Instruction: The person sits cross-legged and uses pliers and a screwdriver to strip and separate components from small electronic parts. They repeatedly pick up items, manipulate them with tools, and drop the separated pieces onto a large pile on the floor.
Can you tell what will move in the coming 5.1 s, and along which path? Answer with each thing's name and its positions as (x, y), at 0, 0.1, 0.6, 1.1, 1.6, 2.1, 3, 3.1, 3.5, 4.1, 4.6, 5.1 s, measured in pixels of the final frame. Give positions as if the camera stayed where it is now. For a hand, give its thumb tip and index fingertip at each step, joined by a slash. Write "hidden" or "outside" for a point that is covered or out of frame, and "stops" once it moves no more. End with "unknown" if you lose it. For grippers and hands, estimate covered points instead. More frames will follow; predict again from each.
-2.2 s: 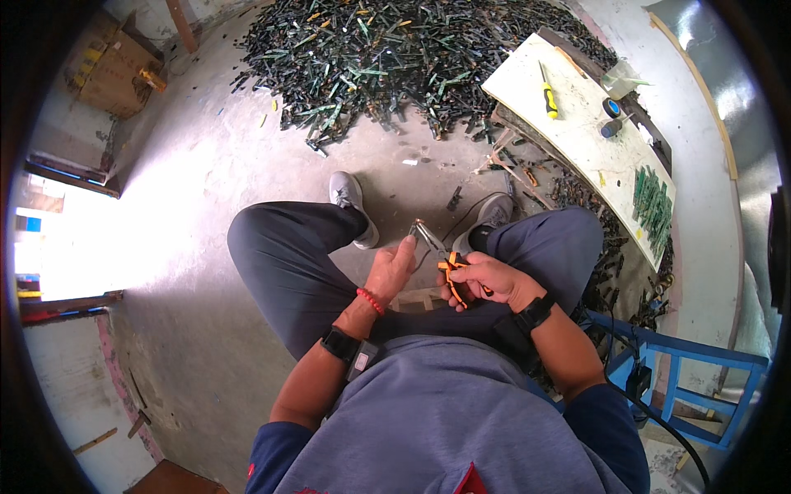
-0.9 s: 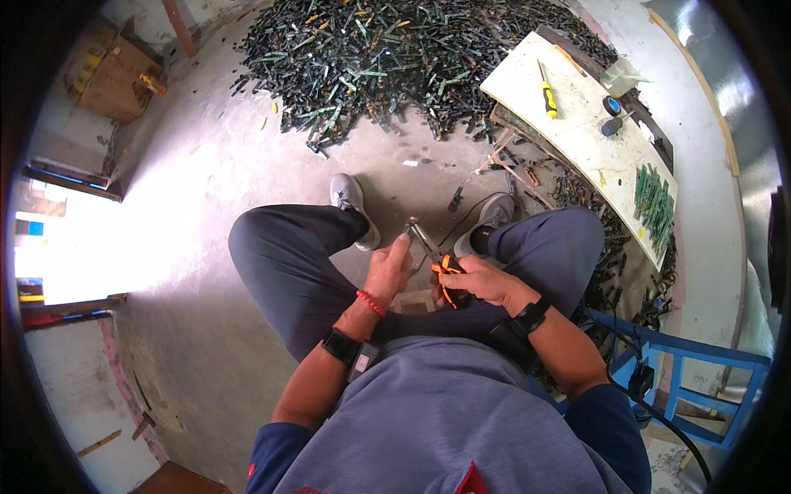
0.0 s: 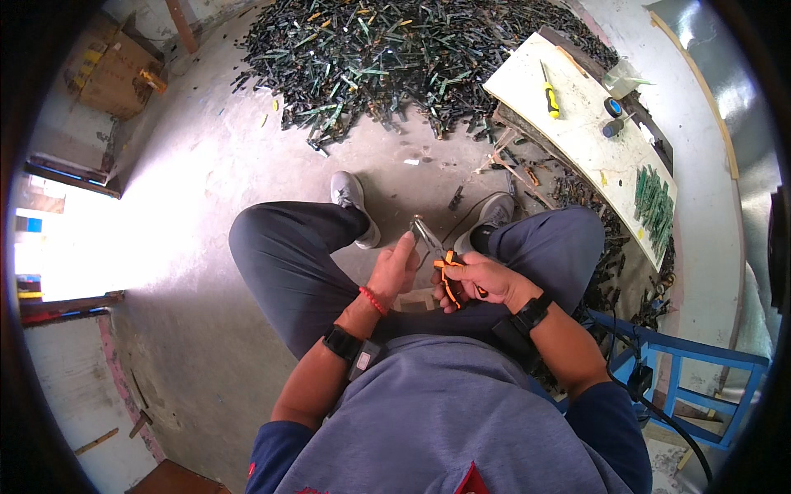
orange and black needle-nose pliers: (444, 261) (443, 261) (439, 260) (441, 259) (442, 258) (440, 255) (442, 245) (442, 246) (441, 248) (433, 250) (429, 252) (426, 257)
right hand: (447, 270)/(435, 280) (447, 268)/(434, 280) (443, 266)/(432, 280) (447, 262)/(436, 278) (449, 260)/(433, 279) (442, 273)/(445, 271) (453, 262)/(456, 250) (452, 262)/(456, 251) (451, 264)/(455, 255) (443, 267)/(446, 261) (437, 269)/(441, 261) (430, 274)/(433, 272)

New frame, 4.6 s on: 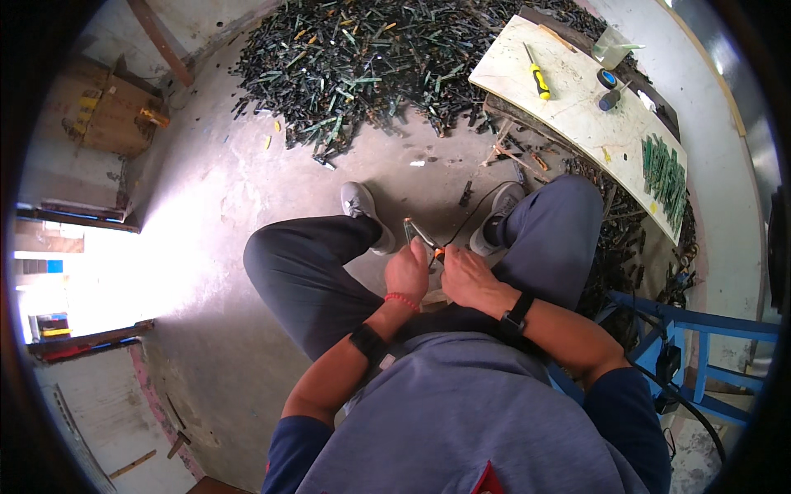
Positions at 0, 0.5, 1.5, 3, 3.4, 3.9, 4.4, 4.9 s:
right hand: (449, 268)/(452, 260) (442, 274)/(446, 272) (455, 265)/(460, 258) (450, 266)/(455, 256) (446, 268)/(451, 260) (445, 280)/(433, 280) (451, 266)/(453, 257) (452, 262)/(454, 252)

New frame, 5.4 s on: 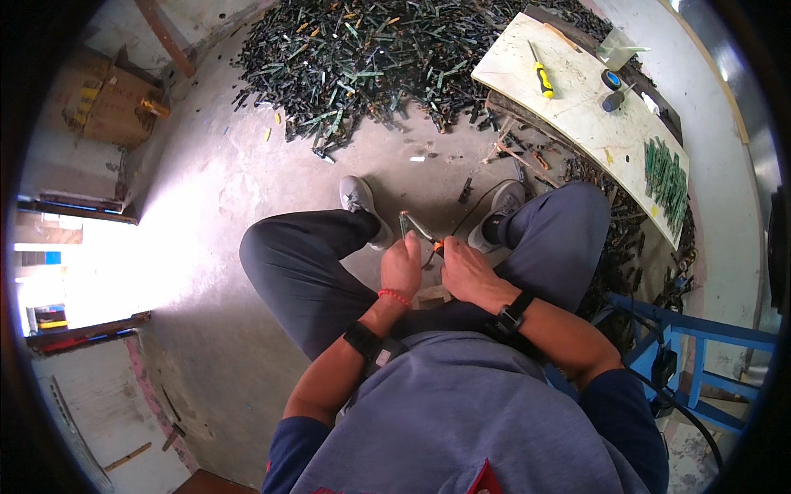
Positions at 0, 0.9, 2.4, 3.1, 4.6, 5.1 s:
right hand: (446, 264)/(450, 251) (442, 264)/(441, 261) (447, 248)/(448, 234) (447, 253)/(448, 245) (448, 263)/(444, 262) (451, 261)/(454, 253)

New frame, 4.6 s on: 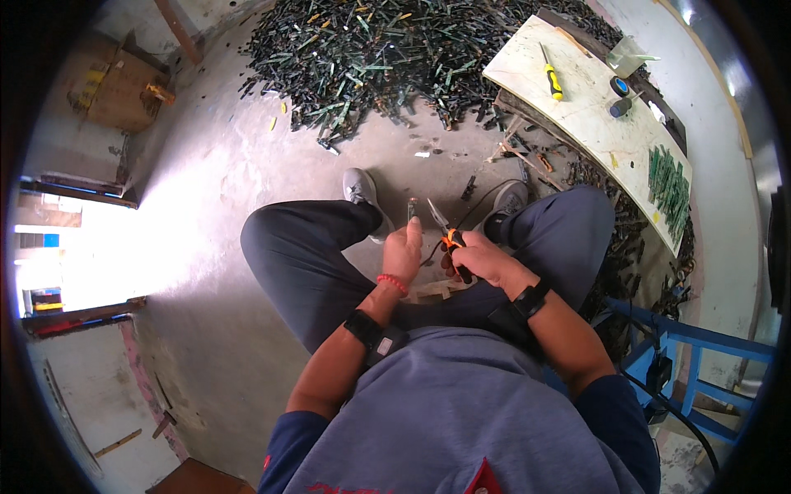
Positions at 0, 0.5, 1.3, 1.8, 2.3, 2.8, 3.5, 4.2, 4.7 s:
right hand: (450, 258)/(445, 257) (453, 257)/(455, 250) (455, 252)/(458, 241) stops

